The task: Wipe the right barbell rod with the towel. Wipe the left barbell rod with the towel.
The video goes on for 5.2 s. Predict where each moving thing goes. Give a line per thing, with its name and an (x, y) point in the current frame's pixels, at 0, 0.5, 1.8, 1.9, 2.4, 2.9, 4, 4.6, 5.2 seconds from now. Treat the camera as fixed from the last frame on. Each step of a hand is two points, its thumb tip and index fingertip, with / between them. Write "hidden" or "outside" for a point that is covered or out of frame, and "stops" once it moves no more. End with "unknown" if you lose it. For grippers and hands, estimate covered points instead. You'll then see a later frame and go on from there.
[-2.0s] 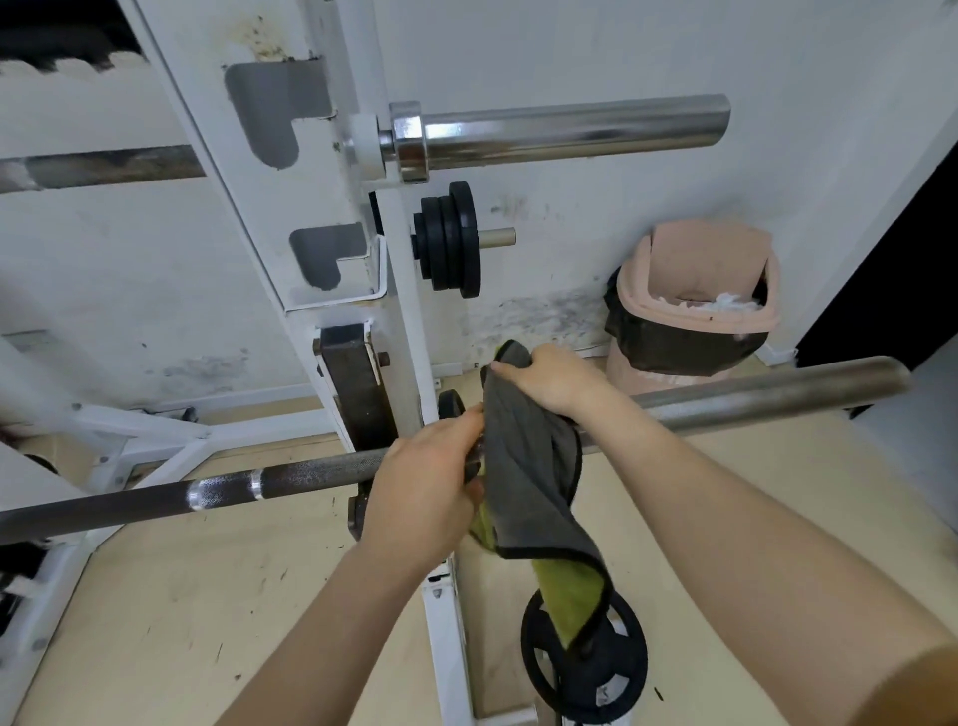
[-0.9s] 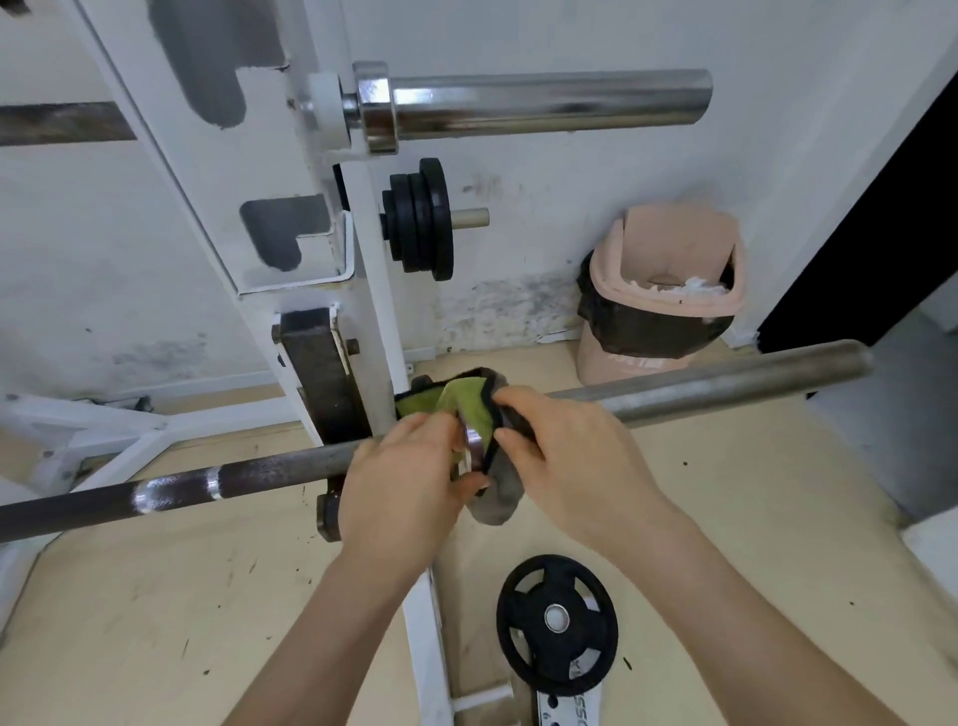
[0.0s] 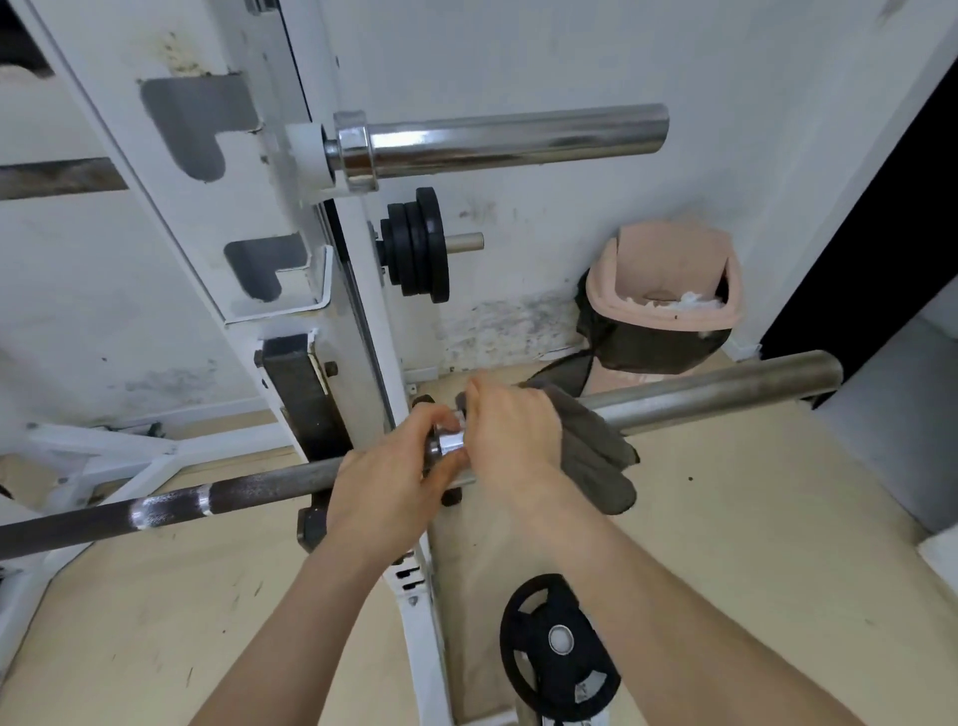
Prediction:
green and gray towel: (581, 437) (572, 501) (443, 539) (420, 520) outside hidden hidden outside outside
left hand: (467, 448)/(452, 427) (476, 439)/(457, 402) (423, 478)/(427, 400) (335, 500)/(352, 435) outside unknown
right hand: (476, 404)/(474, 403) (554, 381)/(556, 405) (474, 403)/(462, 426) (469, 409)/(464, 432) outside unknown

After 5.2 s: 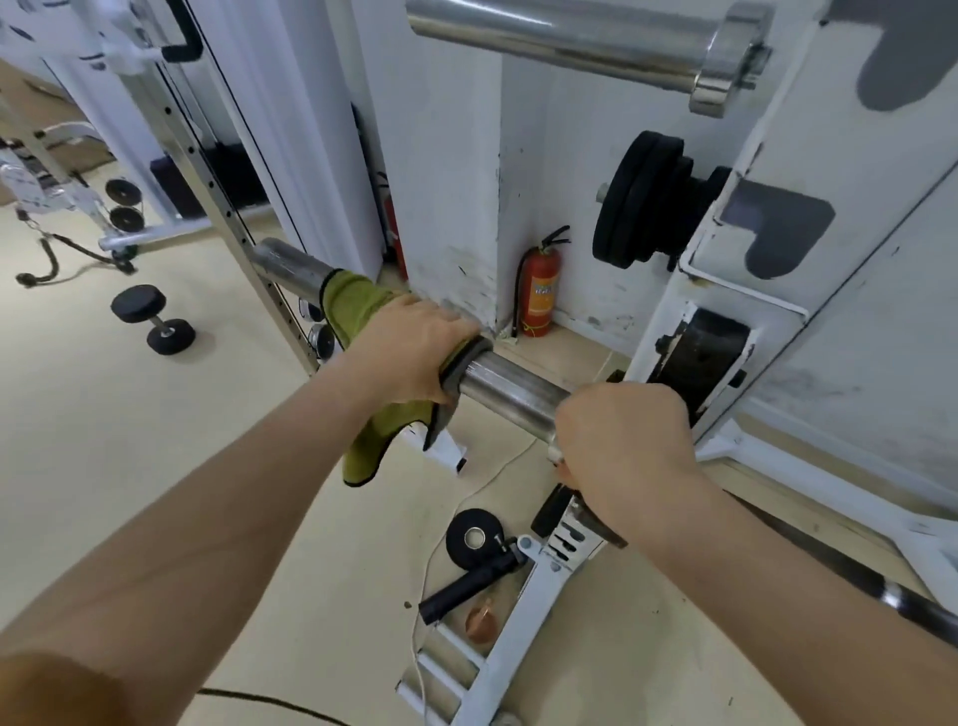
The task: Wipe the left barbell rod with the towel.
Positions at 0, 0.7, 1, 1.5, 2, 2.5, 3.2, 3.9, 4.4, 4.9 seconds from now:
green and gray towel: (382, 367) (285, 280) (418, 352) (476, 383) (479, 383) (515, 425) (445, 383) (392, 339) (264, 291) (437, 398)
left hand: (453, 398)/(471, 349) (381, 352)/(384, 302) (550, 435)/(571, 388) (618, 413)/(608, 399) (636, 401)/(623, 413) (574, 430)/(599, 440) (422, 309)/(416, 310) (505, 368)/(519, 335) (292, 225)/(296, 237) (399, 282)/(434, 310)
right hand: (584, 428)/(590, 444) (560, 435)/(579, 422) (591, 447)/(592, 416) (647, 483)/(691, 498) (653, 488)/(689, 498) (654, 492)/(682, 502) (539, 435)/(557, 366) (493, 430)/(528, 403) (498, 415)/(530, 397) (499, 428)/(523, 366)

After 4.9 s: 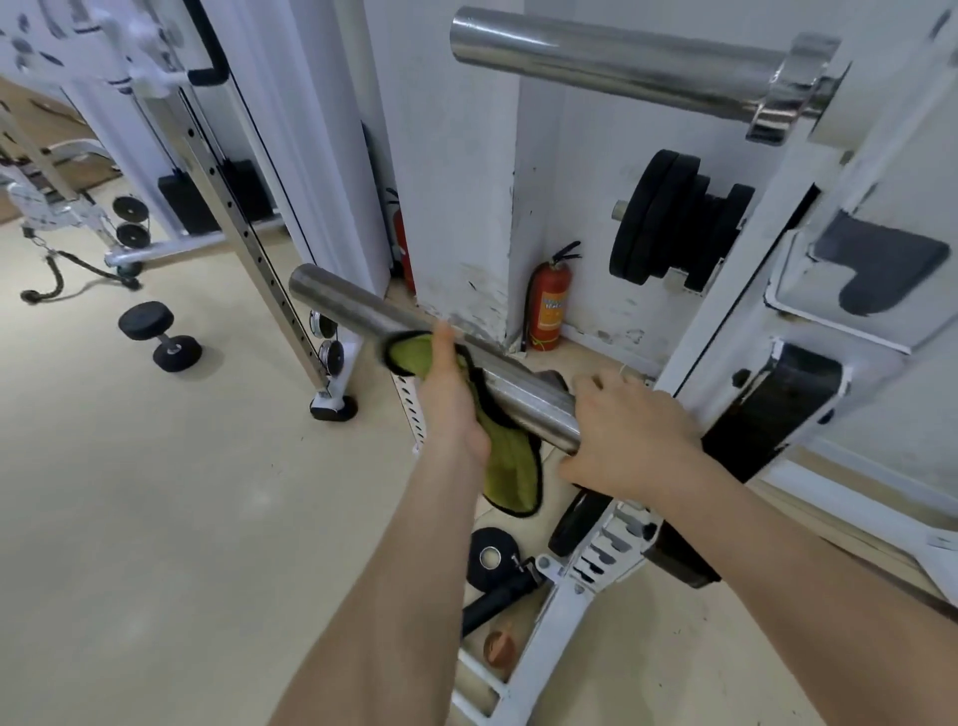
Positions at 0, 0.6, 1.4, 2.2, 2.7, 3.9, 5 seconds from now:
green and gray towel: (486, 427) (680, 543) (629, 517) (880, 613) (781, 572) (916, 724) (908, 694)
left hand: (452, 310)/(478, 336) (708, 389)/(753, 417) (547, 399)/(535, 381) (661, 451)/(676, 444) (651, 397)/(631, 431) (801, 564)/(803, 537) (811, 589)/(829, 552)
right hand: (556, 459)/(575, 393) (668, 495)/(707, 378) (648, 452)/(626, 385) (944, 569)/(925, 511) (865, 635)/(842, 585) (858, 569)/(833, 545) outside

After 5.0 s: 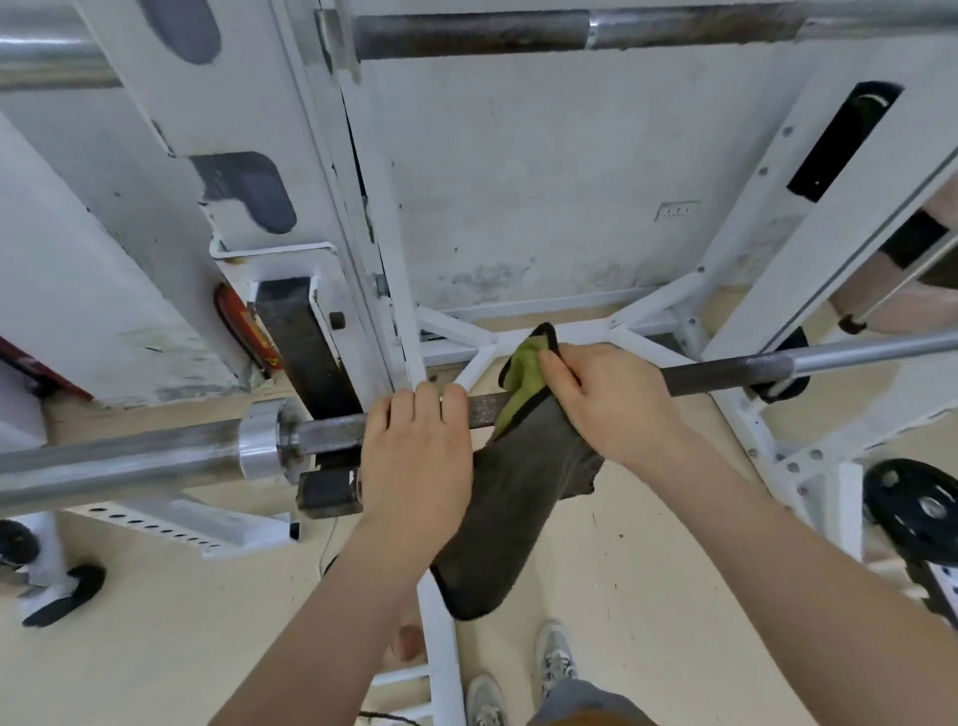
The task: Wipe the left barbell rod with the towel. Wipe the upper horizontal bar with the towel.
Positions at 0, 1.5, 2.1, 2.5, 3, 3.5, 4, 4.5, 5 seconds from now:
green and gray towel: (521, 464) (176, 500) outside (244, 479) (112, 542) (371, 507) (515, 428) (608, 393) (851, 288)
left hand: (452, 440)/(448, 406) (162, 347)/(113, 290) outside/(32, 447) (226, 456)/(236, 413) outside/(20, 428) (186, 377)/(223, 389) (459, 456)/(473, 430) (600, 429)/(563, 384) (851, 257)/(816, 250)
right hand: (545, 351)/(561, 392) (239, 367)/(215, 329) (269, 466)/(266, 430) (322, 448)/(316, 445) (254, 488)/(239, 414) (342, 357)/(317, 350) (548, 342)/(552, 361) (638, 336)/(625, 337) (835, 214)/(803, 191)

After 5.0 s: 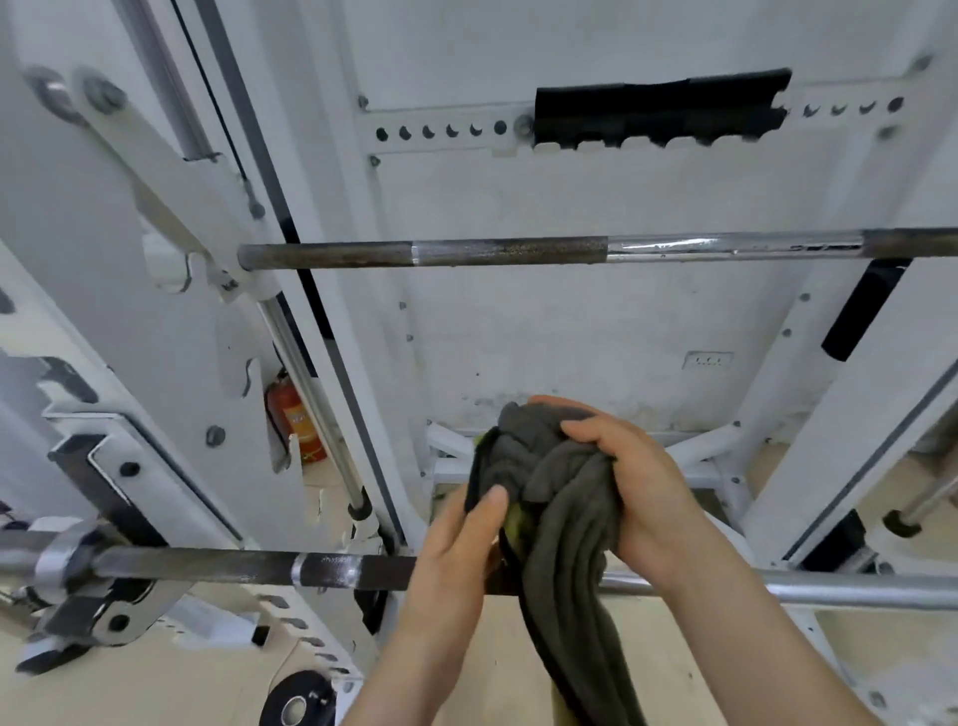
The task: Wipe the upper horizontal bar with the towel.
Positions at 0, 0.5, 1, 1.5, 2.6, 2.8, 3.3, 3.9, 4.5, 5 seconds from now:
green and gray towel: (554, 516) (489, 406) (705, 366) (690, 330) (736, 338) (703, 347) (832, 389) (884, 281) outside (942, 223)
left hand: (524, 488)/(531, 469) (484, 256)/(525, 284) (687, 204)/(669, 246) (621, 224)/(618, 208) (583, 208)/(546, 263) (577, 212)/(549, 257) (562, 218)/(557, 243) (825, 298)/(843, 224) (907, 201)/(858, 252) (897, 109)/(911, 118)
right hand: (556, 436)/(528, 410) (604, 307)/(618, 221) (746, 318)/(713, 335) (727, 220)/(711, 217) (706, 261)/(741, 251) (627, 263)/(632, 251) (778, 263)/(781, 254) (890, 260)/(930, 250) outside outside

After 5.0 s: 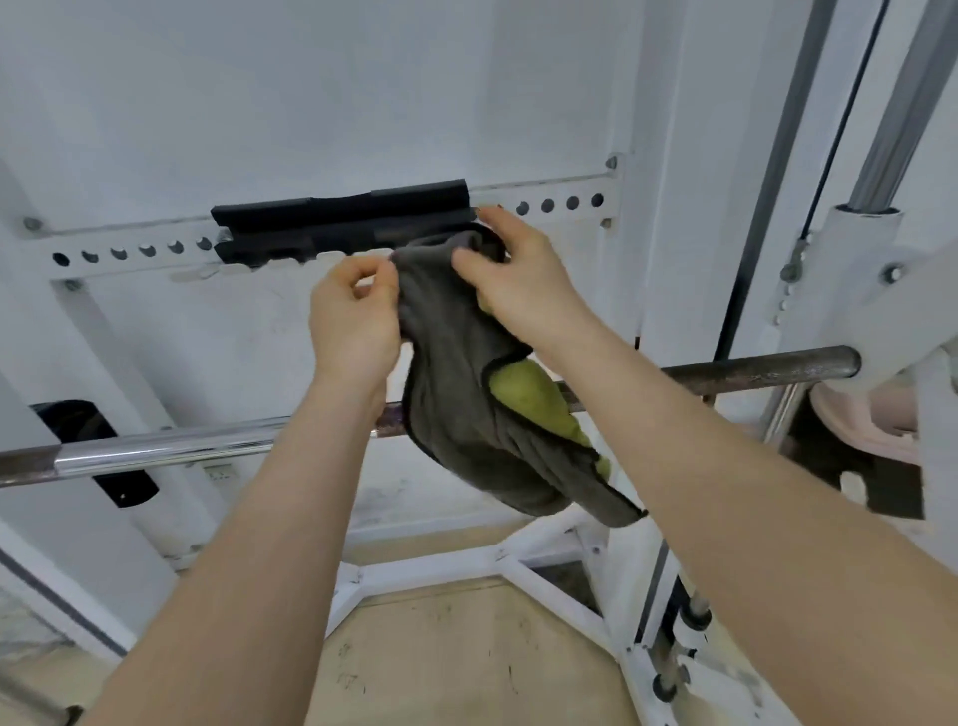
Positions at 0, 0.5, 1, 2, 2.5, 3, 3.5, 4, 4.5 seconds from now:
green and gray towel: (479, 382) (439, 559) (619, 494) (707, 437) (781, 529) (756, 500) (744, 540) (603, 473) (614, 531)
left hand: (388, 266)/(409, 274) (317, 359)/(336, 343) (352, 378)/(360, 374) (633, 383)/(616, 391) (790, 377)/(778, 319) (745, 403)/(747, 381) (814, 334)/(800, 350) (568, 397)/(569, 397) (643, 405)/(603, 385)
right hand: (451, 264)/(467, 216) (320, 445)/(350, 412) (552, 403)/(542, 392) (696, 405)/(695, 373) (831, 436)/(827, 336) (866, 420)/(856, 353) (867, 395)/(849, 328) (728, 319)/(703, 334) (663, 341)/(681, 379)

